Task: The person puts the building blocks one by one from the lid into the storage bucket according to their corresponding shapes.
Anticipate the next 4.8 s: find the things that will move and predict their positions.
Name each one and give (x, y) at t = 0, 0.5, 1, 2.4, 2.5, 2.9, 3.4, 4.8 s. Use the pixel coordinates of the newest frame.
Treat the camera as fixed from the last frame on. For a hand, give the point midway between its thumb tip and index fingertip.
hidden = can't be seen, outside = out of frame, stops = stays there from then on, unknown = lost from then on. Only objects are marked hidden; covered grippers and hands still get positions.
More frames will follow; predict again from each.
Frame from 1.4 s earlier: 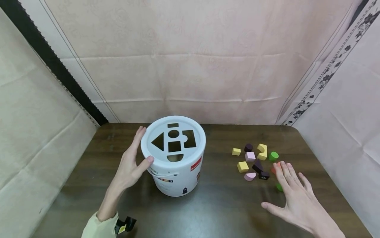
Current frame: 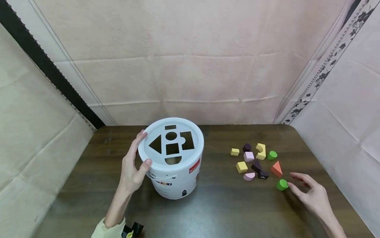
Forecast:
green cylinder block: (282, 185) (282, 185) (282, 185) (259, 161) (256, 159) (241, 148) (220, 142) (175, 130)
right hand: (288, 179) (283, 182) (283, 184) (263, 160) (260, 158) (244, 148) (226, 142) (180, 129)

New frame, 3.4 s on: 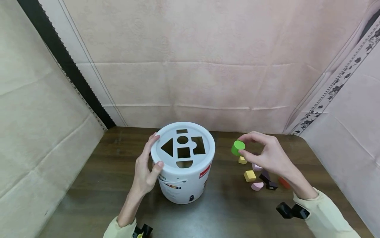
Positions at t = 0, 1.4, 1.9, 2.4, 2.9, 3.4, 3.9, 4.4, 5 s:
green cylinder block: (238, 148) (192, 134) (184, 136) hidden hidden hidden hidden hidden hidden
right hand: (238, 148) (191, 133) (184, 135) (184, 132) (208, 129) (247, 143) (281, 162) (292, 179) (292, 182)

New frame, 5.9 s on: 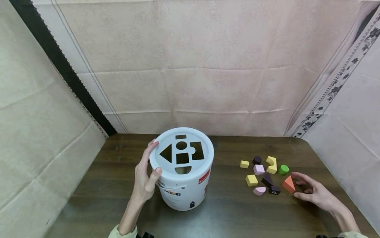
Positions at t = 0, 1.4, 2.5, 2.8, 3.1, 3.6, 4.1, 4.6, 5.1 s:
orange triangular block: (289, 185) (288, 184) (280, 172) (278, 168) (275, 165) (269, 160) (260, 151) (245, 148) (229, 141)
right hand: (292, 182) (289, 183) (281, 170) (278, 167) (277, 164) (271, 159) (262, 150) (249, 146) (233, 140)

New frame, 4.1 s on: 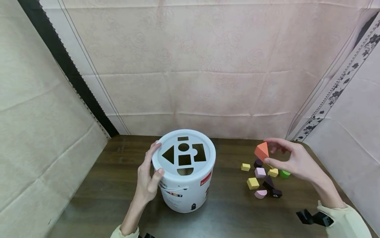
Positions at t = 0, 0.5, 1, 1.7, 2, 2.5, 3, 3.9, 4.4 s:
orange triangular block: (262, 152) (248, 149) (233, 142) (215, 141) (206, 143) (193, 144) (182, 145) (170, 149) (169, 151)
right hand: (263, 152) (251, 148) (235, 142) (217, 142) (208, 144) (195, 144) (185, 145) (171, 151) (169, 153)

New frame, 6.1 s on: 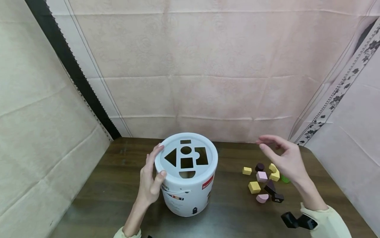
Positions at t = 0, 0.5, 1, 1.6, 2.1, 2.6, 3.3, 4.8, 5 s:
right hand: (258, 143) (284, 151) (290, 160) (294, 170) (295, 173) (294, 175) (291, 176) (287, 176) (286, 174)

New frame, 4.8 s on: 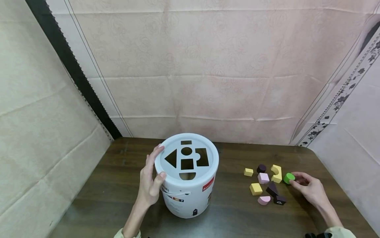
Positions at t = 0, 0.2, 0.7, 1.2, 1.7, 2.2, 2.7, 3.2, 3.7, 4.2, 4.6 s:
green cylinder block: (289, 178) (289, 177) (286, 172) (281, 167) (275, 161) (270, 157) (260, 151) (247, 144) (232, 140) (219, 138) (209, 141)
right hand: (289, 178) (288, 176) (285, 171) (280, 166) (275, 161) (270, 157) (259, 150) (248, 144) (233, 139) (219, 138) (209, 142)

